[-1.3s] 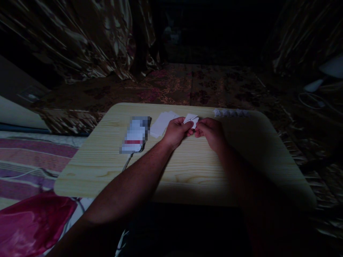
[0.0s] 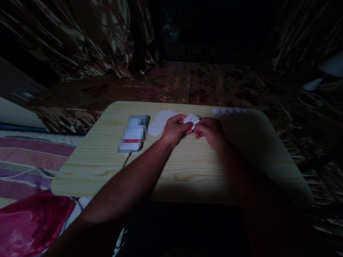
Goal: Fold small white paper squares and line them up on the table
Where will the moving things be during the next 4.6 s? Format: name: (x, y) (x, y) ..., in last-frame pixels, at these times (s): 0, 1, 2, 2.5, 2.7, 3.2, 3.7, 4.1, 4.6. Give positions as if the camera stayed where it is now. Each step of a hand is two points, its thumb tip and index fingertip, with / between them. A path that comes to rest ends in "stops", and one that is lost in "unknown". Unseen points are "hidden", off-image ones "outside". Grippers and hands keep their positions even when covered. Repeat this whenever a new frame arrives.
left hand: (196, 124)/(190, 121) (197, 130)/(192, 121) (199, 132)/(193, 121) (198, 132)/(193, 121) (198, 133)/(194, 121) (198, 131)/(193, 121) stops

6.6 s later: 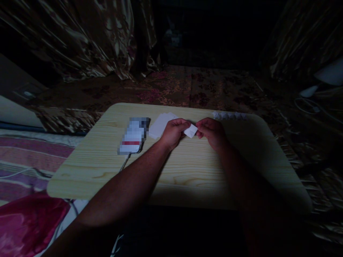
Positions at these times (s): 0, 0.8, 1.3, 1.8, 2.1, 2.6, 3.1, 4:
small folded white paper: (191, 131) (191, 137) (193, 135) stops
left hand: (193, 124)/(189, 127) (195, 130)/(191, 133) (195, 134)/(195, 130) (195, 136)/(194, 128) (195, 136)/(194, 128) (196, 136)/(193, 128) (197, 136)/(194, 129) (197, 131)/(193, 130)
right hand: (196, 126)/(197, 126) (195, 135)/(195, 133) (195, 131)/(197, 132) (195, 131)/(197, 132) (195, 131)/(197, 131) (195, 130)/(196, 131) (195, 129)/(196, 130) (196, 129)/(197, 127)

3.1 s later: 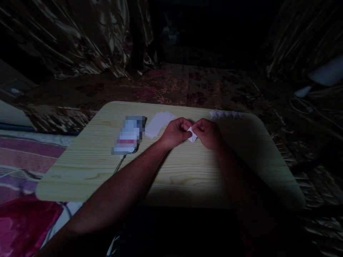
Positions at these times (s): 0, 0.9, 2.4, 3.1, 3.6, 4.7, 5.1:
small folded white paper: (192, 135) (193, 135) (192, 132) (191, 131) (192, 130) stops
left hand: (194, 136)/(191, 128) (194, 130)/(190, 129) (192, 125)/(189, 126) stops

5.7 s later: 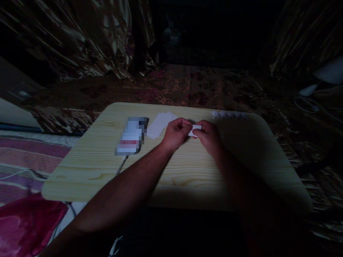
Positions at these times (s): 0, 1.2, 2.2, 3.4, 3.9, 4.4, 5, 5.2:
small folded white paper: (195, 130) (194, 130) (195, 125) (191, 124) stops
right hand: (193, 132)/(193, 130) (193, 131)/(193, 130) (198, 124)/(199, 120) (196, 125)/(198, 127) (195, 127)/(197, 127) (195, 129)/(194, 128) stops

